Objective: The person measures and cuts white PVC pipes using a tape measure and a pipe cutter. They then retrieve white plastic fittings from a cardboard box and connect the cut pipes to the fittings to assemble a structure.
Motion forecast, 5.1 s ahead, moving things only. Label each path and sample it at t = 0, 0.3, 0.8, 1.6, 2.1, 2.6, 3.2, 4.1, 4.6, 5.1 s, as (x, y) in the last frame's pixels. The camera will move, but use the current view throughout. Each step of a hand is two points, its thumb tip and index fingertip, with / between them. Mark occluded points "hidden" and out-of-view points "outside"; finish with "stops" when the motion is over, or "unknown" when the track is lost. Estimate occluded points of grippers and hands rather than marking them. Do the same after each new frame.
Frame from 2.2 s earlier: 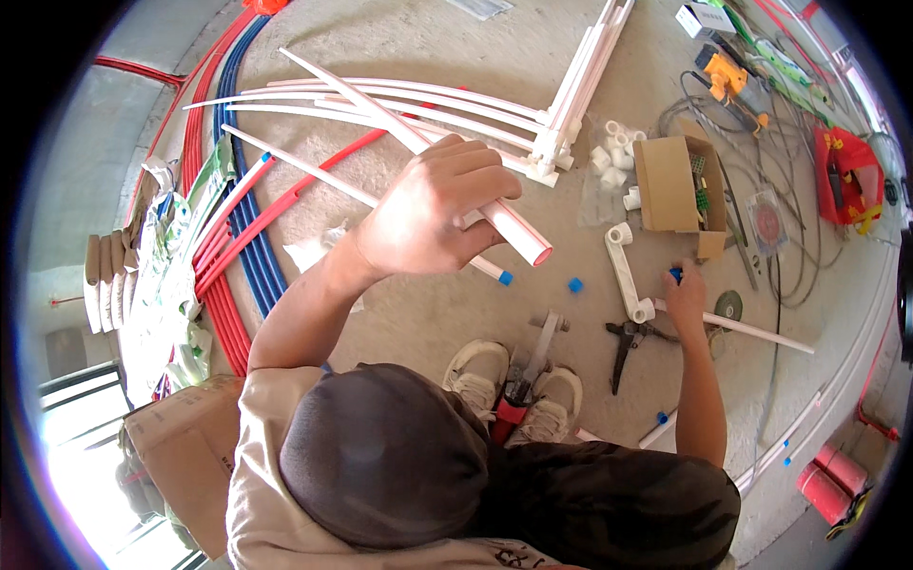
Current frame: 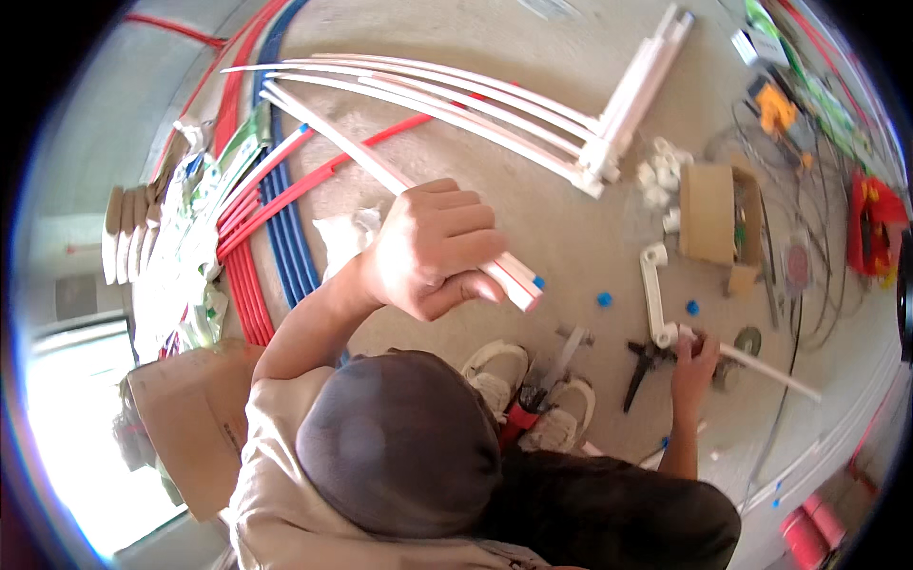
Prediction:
long white pipe with red stripe: (399, 185) (448, 201) (460, 218) (424, 189) (453, 222) (426, 225) (431, 247) (419, 241) (402, 241) (419, 249)
white double-elbow pipe fitting: (653, 296) (653, 296) (653, 296) (653, 296) (653, 296) (647, 280) (660, 356) (666, 338) stops
left hand: (499, 289)/(476, 248) (540, 281)/(536, 267) (558, 302)/(546, 283) (510, 316)/(499, 229) (533, 292)/(518, 278) (527, 297)/(509, 285) (519, 309)/(499, 298) stops
right hand: (684, 328)/(691, 324) (663, 347)/(666, 340) (587, 326)/(587, 304) (614, 343)/(610, 338) (666, 359)/(667, 355) (637, 300)/(655, 285) (615, 366)/(623, 353) (649, 343)/(648, 324) (669, 349)/(648, 339) (659, 341)/(645, 340)

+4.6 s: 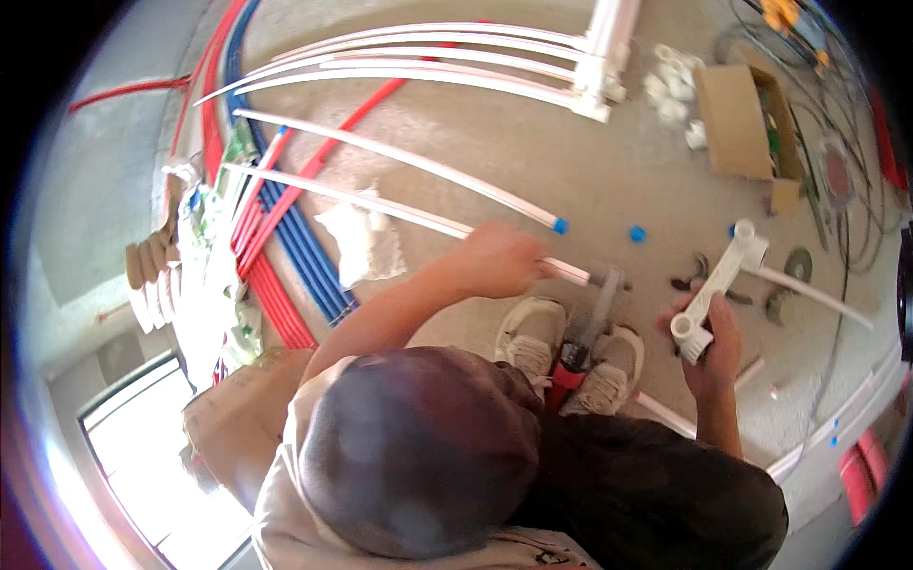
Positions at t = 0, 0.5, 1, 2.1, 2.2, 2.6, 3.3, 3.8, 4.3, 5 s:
long white pipe with red stripe: (407, 214) (424, 219) (442, 230) hidden hidden (432, 229) (432, 230) (430, 228) (421, 211) (342, 220)
white double-elbow pipe fitting: (716, 288) (719, 279) (685, 269) (693, 272) (708, 274) (723, 287) (706, 284) (689, 324) (666, 328) (664, 342)
left hand: (547, 273)/(524, 267) (546, 270)/(523, 262) (570, 291)/(543, 279) unknown
right hand: (720, 296)/(695, 285) (707, 287)/(692, 286) (669, 281)/(659, 280) (681, 281)/(672, 280) (686, 286)/(681, 277) (702, 295)/(694, 280) (704, 297)/(700, 268) (673, 334)/(677, 299) (681, 306)/(679, 279) (697, 311)/(689, 285)

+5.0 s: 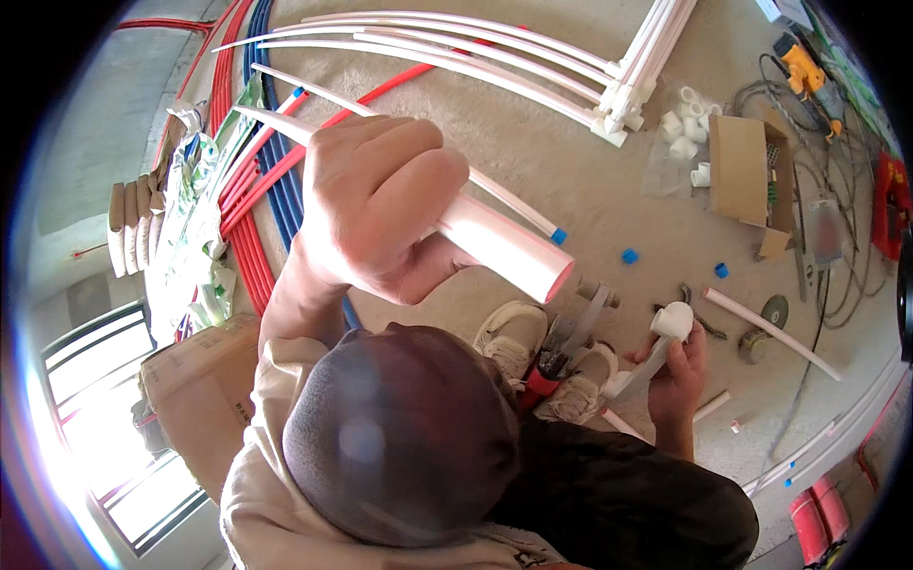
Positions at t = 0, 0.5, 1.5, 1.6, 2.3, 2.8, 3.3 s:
long white pipe with red stripe: (385, 178) (428, 80) (479, 86) (486, 95) (504, 124) (542, 134) (539, 117)
left hand: (502, 238)/(445, 186) (553, 194)/(508, 148) (546, 205)/(568, 163) (541, 218)/(580, 185) (536, 249)/(584, 239) (570, 238)/(608, 230) (596, 239)/(612, 222)
right hand: (680, 337)/(674, 313) (674, 338)/(671, 313) (668, 338)/(665, 313) (668, 336)/(664, 313) (671, 335)/(665, 315) (670, 318)/(659, 305) (671, 331)/(664, 316)

